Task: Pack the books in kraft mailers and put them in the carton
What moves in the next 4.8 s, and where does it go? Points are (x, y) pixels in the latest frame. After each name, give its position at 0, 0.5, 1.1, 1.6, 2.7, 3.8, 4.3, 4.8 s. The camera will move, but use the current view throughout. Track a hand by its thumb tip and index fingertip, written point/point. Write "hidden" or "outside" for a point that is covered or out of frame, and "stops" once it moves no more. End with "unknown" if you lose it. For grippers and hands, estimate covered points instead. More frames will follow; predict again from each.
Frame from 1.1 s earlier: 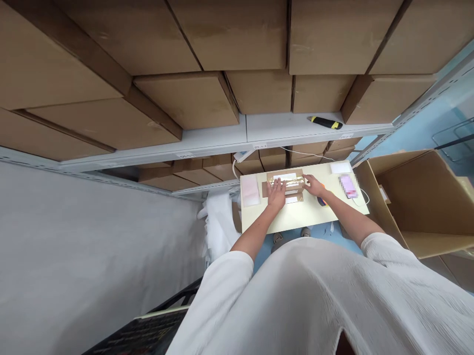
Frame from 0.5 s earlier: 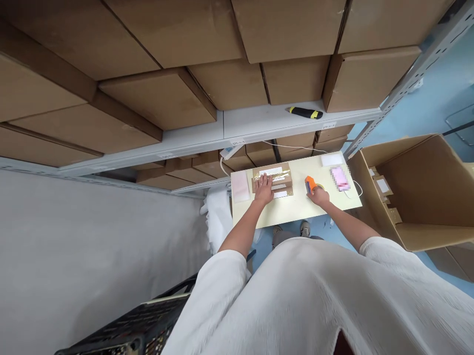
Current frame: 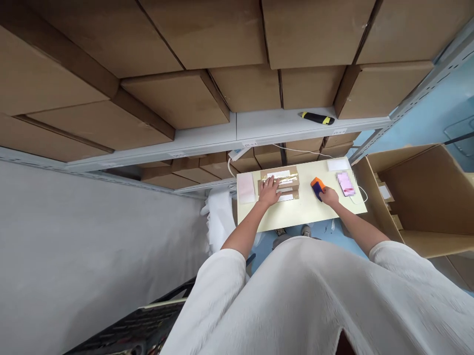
orange and blue tape dispenser: (318, 188) (289, 169) (284, 169) (296, 169) (286, 168) (285, 169) stops
left hand: (280, 192)/(279, 179) (275, 191)/(278, 179) (272, 188)/(276, 181) (271, 186)/(275, 180) (274, 169)/(275, 162) (274, 168)/(272, 160) (272, 168)/(271, 160) (269, 169)/(263, 164)
right hand: (321, 194)/(321, 193) (302, 168)/(298, 168) (291, 179)/(292, 170) (302, 179)/(300, 171) (294, 178)/(293, 170) stops

